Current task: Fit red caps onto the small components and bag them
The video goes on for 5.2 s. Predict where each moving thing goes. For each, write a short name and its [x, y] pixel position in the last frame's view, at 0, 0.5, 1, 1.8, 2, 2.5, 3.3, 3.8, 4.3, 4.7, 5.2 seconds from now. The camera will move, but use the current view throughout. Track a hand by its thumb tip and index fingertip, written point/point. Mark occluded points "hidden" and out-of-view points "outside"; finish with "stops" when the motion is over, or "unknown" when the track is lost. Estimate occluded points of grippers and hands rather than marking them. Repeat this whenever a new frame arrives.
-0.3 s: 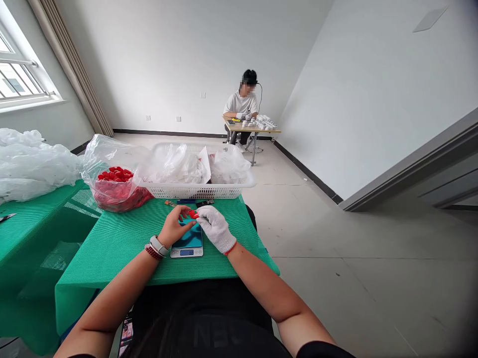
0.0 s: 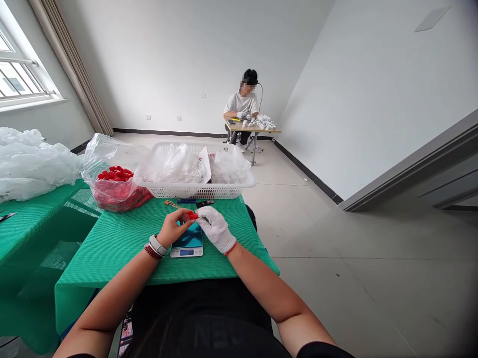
left hand: [195, 220]/[194, 215] [193, 219]/[194, 214] [195, 220]/[196, 219] [195, 221]/[194, 219] [195, 221]/[194, 218] [191, 213]/[193, 221] [193, 218]/[191, 224] [193, 215]/[195, 222] stops

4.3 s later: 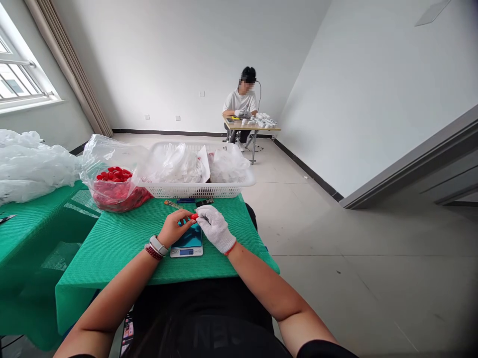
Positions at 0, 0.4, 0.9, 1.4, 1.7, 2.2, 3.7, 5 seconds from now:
red plastic cap: [194, 216] [193, 217] [195, 219] [194, 216] [192, 216] [195, 216] [192, 215] [177, 206]
left hand: [196, 220]/[196, 217] [195, 220]/[195, 217] [194, 221]/[196, 219] [188, 214]/[191, 212] [193, 216]/[192, 215] [197, 224]/[196, 225] [193, 218]/[192, 214] [181, 208]/[181, 208]

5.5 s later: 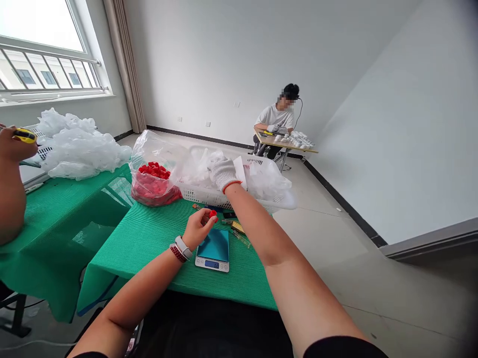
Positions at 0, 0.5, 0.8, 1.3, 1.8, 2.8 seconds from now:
red plastic cap: [213, 213] [205, 205] [235, 212] [234, 204] [243, 244] hidden
small translucent plastic bag: hidden hidden hidden [257, 223] [251, 227] [260, 240]
left hand: [216, 216]/[215, 217] [209, 208]/[208, 205] [233, 212]/[232, 207] [238, 211]/[236, 204] [269, 205]/[268, 184] [263, 216]/[261, 164]

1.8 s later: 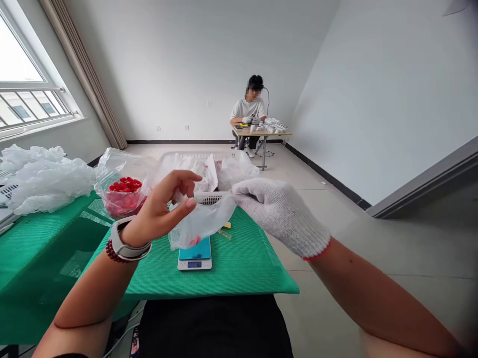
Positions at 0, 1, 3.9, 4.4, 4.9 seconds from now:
small translucent plastic bag: [202, 223] [200, 234] [225, 167] hidden hidden
left hand: [198, 200]/[203, 181] [187, 212]/[189, 164] [166, 204]/[165, 213] stops
right hand: [238, 197]/[232, 200] [197, 205]/[195, 208] [216, 172]/[220, 167] unknown

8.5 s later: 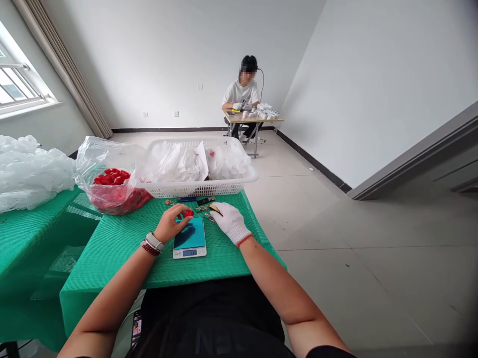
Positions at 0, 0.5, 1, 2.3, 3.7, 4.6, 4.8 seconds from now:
gold lighter: [216, 210] [214, 209] [222, 202] [214, 211] [217, 210] [213, 210] [212, 210]
right hand: [211, 211]/[210, 206] [210, 210]/[207, 207] [218, 204]/[217, 196] [220, 203]/[210, 207] [219, 203]/[215, 210] [211, 210]/[207, 210] [209, 210]/[207, 210]

